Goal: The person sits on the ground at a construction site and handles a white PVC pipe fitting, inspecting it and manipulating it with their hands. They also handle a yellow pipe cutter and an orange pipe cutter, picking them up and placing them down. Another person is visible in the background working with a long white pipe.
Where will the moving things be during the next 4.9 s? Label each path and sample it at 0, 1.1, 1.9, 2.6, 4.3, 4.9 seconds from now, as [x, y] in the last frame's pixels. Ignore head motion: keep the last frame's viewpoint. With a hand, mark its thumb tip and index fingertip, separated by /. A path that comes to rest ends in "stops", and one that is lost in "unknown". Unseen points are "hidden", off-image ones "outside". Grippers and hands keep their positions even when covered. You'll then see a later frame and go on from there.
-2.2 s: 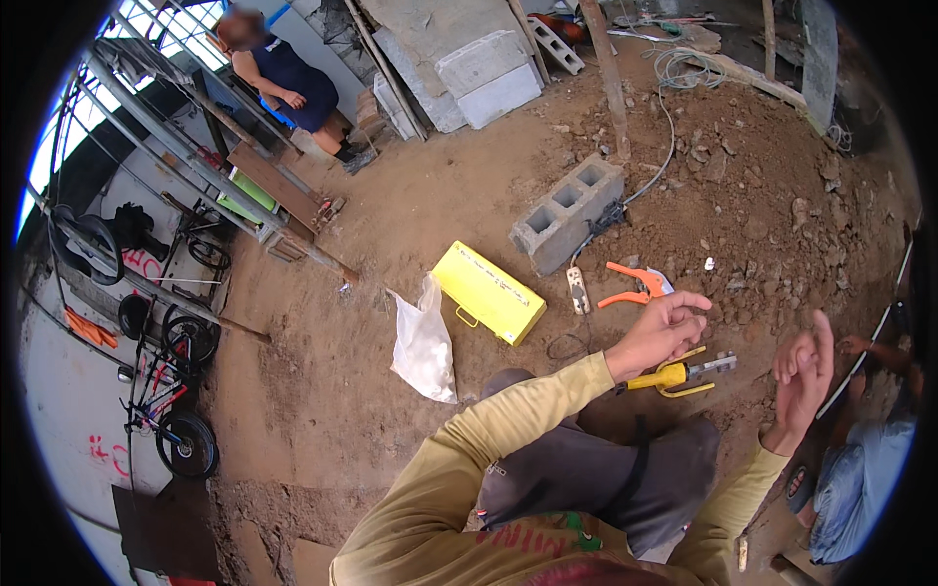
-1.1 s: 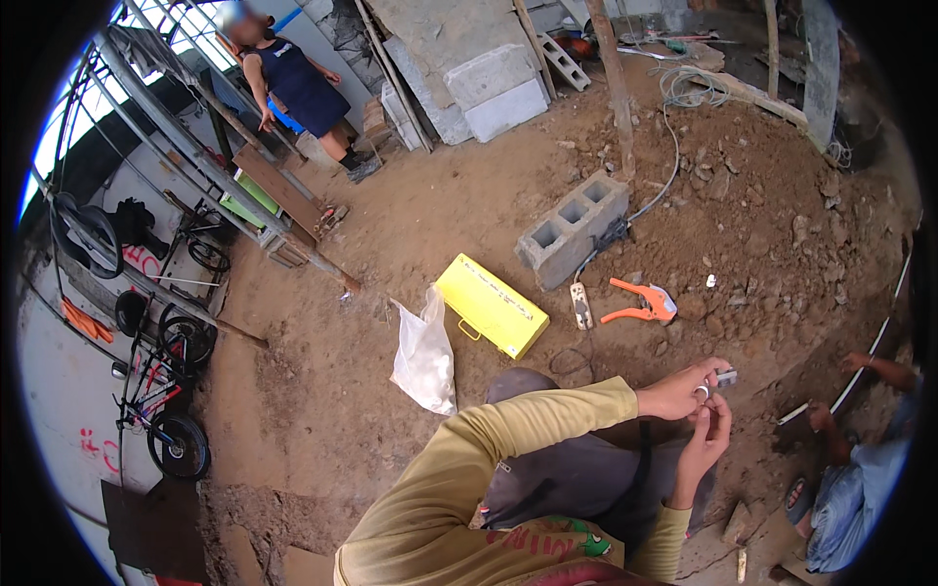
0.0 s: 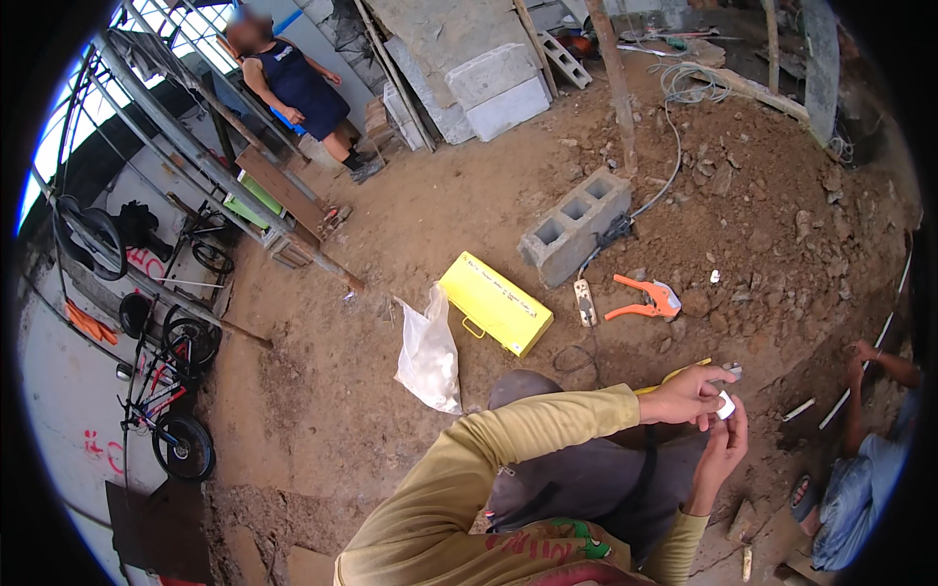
white PVC pipe fitting: [725, 406] [726, 419] [739, 473] hidden hidden hidden
left hand: [722, 405]/[732, 383] [730, 431]/[741, 424] [653, 326]/[655, 294] [663, 386]/[665, 361] unknown
right hand: [727, 416]/[731, 396] [719, 426]/[726, 413] [744, 453]/[742, 464] [652, 471]/[659, 468] [710, 468]/[717, 452] [714, 470]/[720, 455]

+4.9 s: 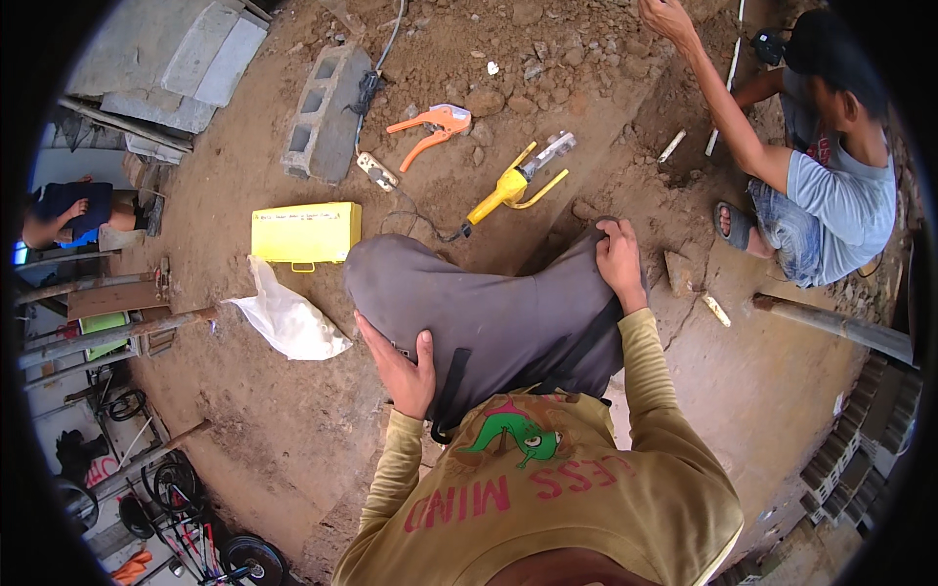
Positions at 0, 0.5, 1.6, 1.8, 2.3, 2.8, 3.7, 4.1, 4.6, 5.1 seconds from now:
white PVC pipe fitting: hidden [603, 238] hidden hidden [545, 191] [505, 195] [448, 193] hidden hidden hidden
orange pipe cutter: [437, 125] [437, 125] [437, 125] [437, 125] [437, 125] [437, 125] [437, 125] [445, 124] [456, 106] [600, 109]
left hand: [427, 333]/[358, 316] [416, 317]/[339, 303] [434, 259]/[404, 205] [451, 241]/[458, 188] [541, 195]/[558, 204] [511, 193]/[520, 185] [443, 179]/[443, 172] [434, 155]/[422, 145] [451, 140]/[440, 137] [596, 136]/[600, 115]
right hand: [606, 244]/[602, 226] [590, 234]/[598, 231] [600, 267]/[607, 269] [612, 271]/[621, 264] [538, 205]/[550, 168] [529, 232]/[541, 189] [533, 246]/[544, 225] [536, 246]/[547, 226] [541, 232]/[552, 215] [554, 238]/[561, 215]

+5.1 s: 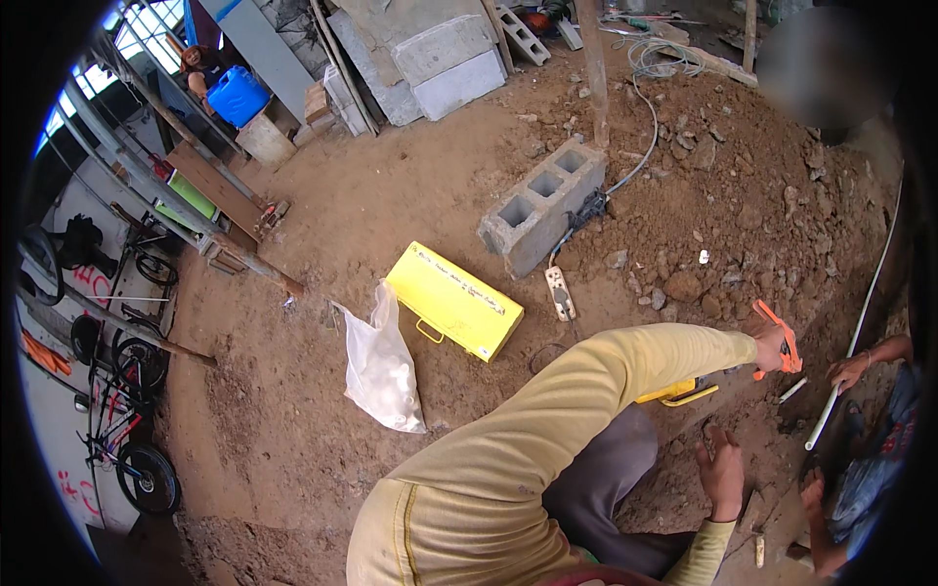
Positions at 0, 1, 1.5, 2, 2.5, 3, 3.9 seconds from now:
white PVC pipe fitting: hidden hidden hidden [775, 490] [783, 407] [667, 336] [640, 360]
orange pipe cutter: [784, 343] [806, 397] [801, 423] [791, 507] stops
left hand: [773, 368]/[781, 348] [791, 416]/[782, 410] [783, 449]/[777, 438] [799, 496]/[794, 501] [794, 406]/[799, 405] [679, 318]/[675, 328] [641, 347]/[642, 358]
right hand: [702, 448]/[716, 429] [677, 449]/[689, 445] [688, 447]/[698, 442] [696, 448]/[707, 430] [692, 443]/[700, 439] [691, 448]/[699, 450] [677, 445]/[689, 444]

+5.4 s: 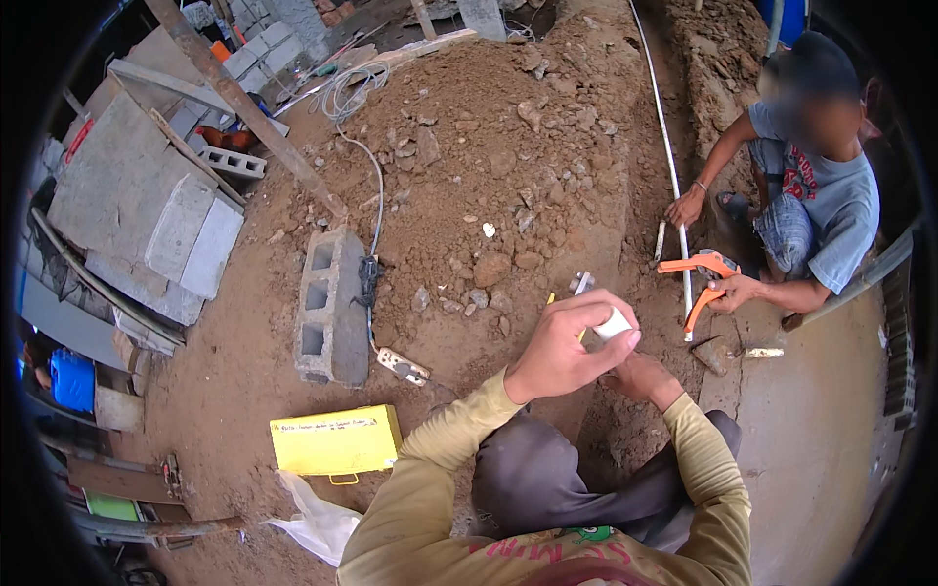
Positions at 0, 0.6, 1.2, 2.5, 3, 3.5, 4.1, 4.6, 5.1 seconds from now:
white PVC pipe fitting: [611, 325] [891, 267] hidden [735, 448] [696, 422] [638, 324] [567, 294] [578, 286] [585, 305]
left hand: [626, 339]/[622, 336] [862, 265]/[834, 264] [794, 191]/[773, 180] [703, 467]/[716, 436] [676, 428]/[686, 407] [634, 340]/[634, 319] [581, 309]/[569, 299] [587, 302]/[577, 290] [588, 318]/[578, 302]
right hand: [606, 383]/[610, 364] [611, 370]/[602, 339] [625, 370]/[620, 343] [614, 429]/[652, 358] [708, 358]/[703, 365] [673, 333]/[681, 335] [663, 293]/[664, 297] [652, 230]/[657, 226] [654, 232]/[660, 230]

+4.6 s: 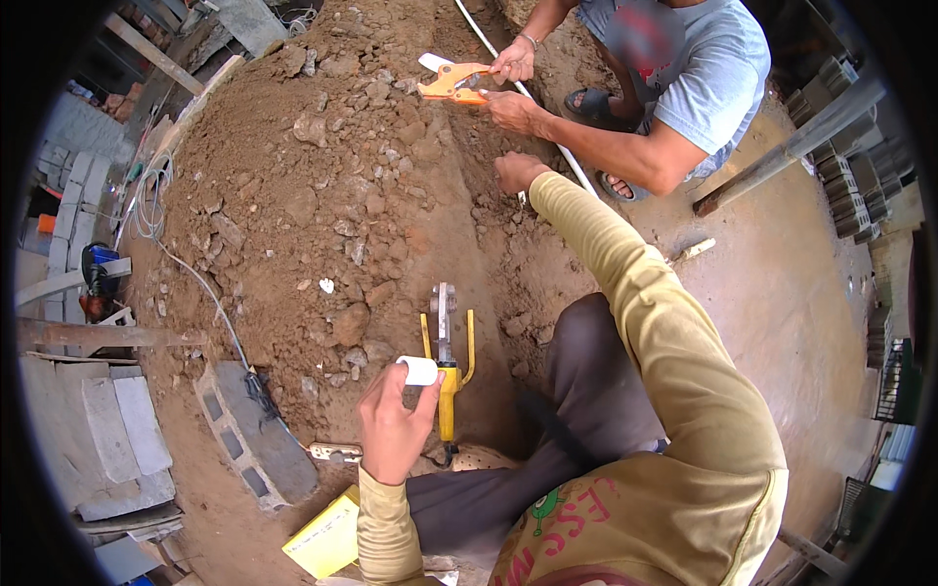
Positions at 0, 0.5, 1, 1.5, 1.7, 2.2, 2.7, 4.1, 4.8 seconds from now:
white PVC pipe fitting: [418, 371] [433, 397] [435, 386] [431, 374] [421, 385] [427, 385] [390, 347] [418, 399] [413, 396]
left hand: [436, 381]/[417, 377] [444, 405]/[422, 401] [454, 399]/[428, 392] [450, 382]/[422, 380] [446, 391]/[417, 389] [450, 389]/[424, 391] [398, 353]/[399, 347] [470, 425]/[462, 399] [457, 400]/[445, 393]
right hand: [502, 186]/[507, 176] [504, 190]/[510, 180] [504, 196]/[507, 184] [524, 223]/[521, 216] [517, 260]/[523, 254] [516, 249]/[523, 248] [426, 336]/[398, 297] [435, 422]/[416, 381] [446, 396]/[423, 370]

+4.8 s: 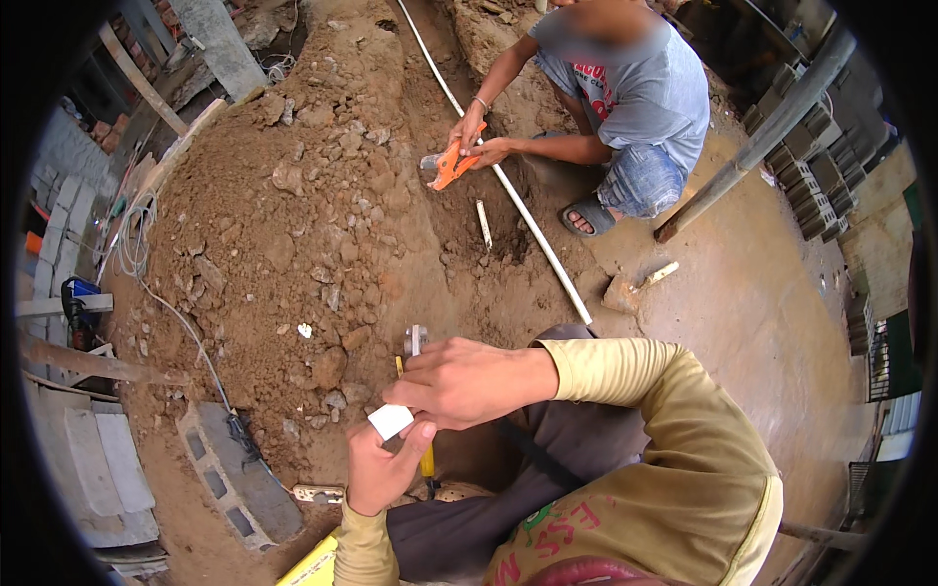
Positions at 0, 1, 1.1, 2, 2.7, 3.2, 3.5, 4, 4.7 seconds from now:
white PVC pipe fitting: [390, 422] [391, 413] [392, 413] [393, 409] [379, 411] [371, 417] [372, 413] [360, 415] [364, 410]
left hand: [431, 423]/[420, 419] [436, 420]/[421, 409] [436, 421]/[421, 410] [436, 414]/[422, 386] [423, 409]/[412, 385] [408, 411]/[394, 388] [412, 406]/[400, 383] [400, 406]/[387, 381] [394, 403]/[388, 378]
right hand: [421, 421]/[398, 396] [418, 420]/[394, 389] [418, 422]/[392, 390] [425, 407]/[421, 383] [419, 400]/[431, 376] [595, 531]/[545, 548] [631, 583]/outside [421, 527]/[428, 510] [430, 485]/[427, 474]

